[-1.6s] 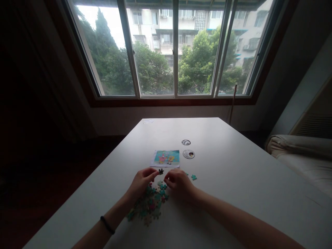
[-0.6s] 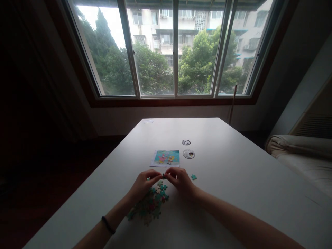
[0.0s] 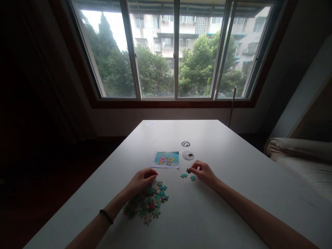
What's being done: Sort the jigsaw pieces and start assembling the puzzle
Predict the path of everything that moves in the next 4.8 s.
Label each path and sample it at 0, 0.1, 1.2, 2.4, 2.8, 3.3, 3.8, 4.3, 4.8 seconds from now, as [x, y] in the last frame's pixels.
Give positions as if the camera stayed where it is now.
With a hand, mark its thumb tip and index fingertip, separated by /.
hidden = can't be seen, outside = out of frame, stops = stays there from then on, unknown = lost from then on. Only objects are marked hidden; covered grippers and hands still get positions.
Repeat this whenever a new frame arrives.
green jigsaw piece: hidden hidden [159, 182] [179, 187] [178, 185] [176, 184] [172, 178] [170, 181] [169, 182]
left hand: [157, 176]/[158, 176] [159, 179]/[159, 177] [160, 182]/[160, 181] [179, 192]/[179, 184] [174, 187]/[175, 182] [171, 187]/[173, 184] [167, 180]/[168, 177] [167, 184]/[168, 182] [166, 182]/[166, 180]
right hand: [189, 167]/[192, 171] [190, 169]/[193, 172] [192, 166]/[192, 167] [183, 188]/[183, 188] [180, 188]/[183, 188] [178, 186]/[181, 188] [180, 183]/[179, 186] [178, 187]/[178, 192] [177, 188]/[178, 192]

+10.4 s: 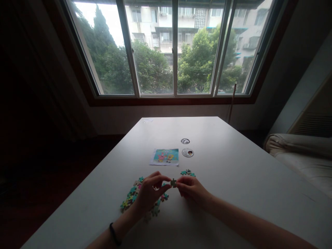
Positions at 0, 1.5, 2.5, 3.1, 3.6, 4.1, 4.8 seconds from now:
cartoon puzzle reference picture: [165, 157] [165, 157] [166, 155] [166, 157] [172, 154] [167, 161] [167, 161]
green jigsaw piece: [174, 183] [174, 183] [171, 189] [172, 192] [174, 191] [171, 192] [172, 188]
left hand: [170, 186]/[170, 183] [170, 186]/[170, 183] [161, 157]/[154, 150] [160, 156]/[154, 152] [165, 152]/[163, 154] [156, 163]/[158, 162] [155, 164]/[158, 161]
right hand: [176, 184]/[176, 188] [176, 185]/[175, 188] [172, 191]/[175, 193] [173, 194]/[175, 195] [175, 193]/[177, 195] [173, 194]/[176, 196] [174, 189]/[177, 192]

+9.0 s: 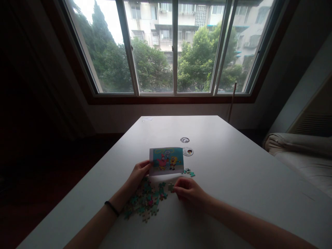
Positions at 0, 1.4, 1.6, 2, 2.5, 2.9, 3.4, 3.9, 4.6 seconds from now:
cartoon puzzle reference picture: [167, 161] [166, 161] [165, 158] [151, 158] stops
green jigsaw piece: [171, 187] [171, 187] [172, 187] [174, 188] [187, 179] [186, 180] [186, 179] [186, 179] hidden
teal jigsaw piece: hidden hidden hidden hidden hidden hidden hidden [159, 190] [175, 191]
left hand: [154, 164]/[157, 161] [154, 164]/[157, 161] [153, 161]/[155, 158] [140, 158]/[134, 151] [160, 174]/[163, 170] [156, 189]/[162, 185] [157, 195]/[165, 191] [156, 193]/[161, 190] [172, 192]/[171, 192]
right hand: [173, 189]/[176, 192] [173, 189]/[176, 191] [174, 189]/[177, 192] [175, 191]/[178, 193] [187, 178]/[188, 178] [183, 181]/[186, 182] [178, 198]/[180, 199] [178, 198]/[179, 198] [177, 189]/[180, 191]

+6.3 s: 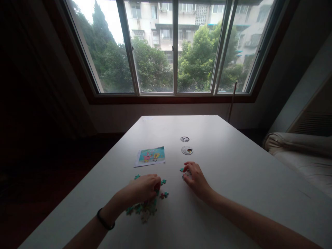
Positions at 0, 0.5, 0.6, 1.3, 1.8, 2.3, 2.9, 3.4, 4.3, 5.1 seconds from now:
teal patterned jigsaw piece: [157, 191] [161, 188] [168, 185] [182, 179] [186, 174] [186, 173] hidden hidden hidden hidden
teal-green jigsaw piece: hidden hidden hidden hidden hidden [160, 193] [173, 187] [174, 184] [185, 175] [183, 177]
left hand: [152, 194]/[158, 193] [158, 188]/[159, 188] [166, 186]/[166, 186] [164, 197]/[164, 191] [150, 201]/[157, 199] [158, 194]/[159, 193] [173, 188]/[171, 180] [171, 184]/[169, 179] [141, 187]/[145, 180] [144, 194]/[151, 191]
right hand: [187, 175]/[184, 173] [184, 177]/[182, 177] [179, 183]/[178, 181] [183, 177]/[183, 180] [188, 175]/[186, 168] [188, 175]/[185, 168] [176, 190]/[174, 186] [176, 188]/[178, 186] [187, 170]/[185, 167] [183, 179]/[179, 180]

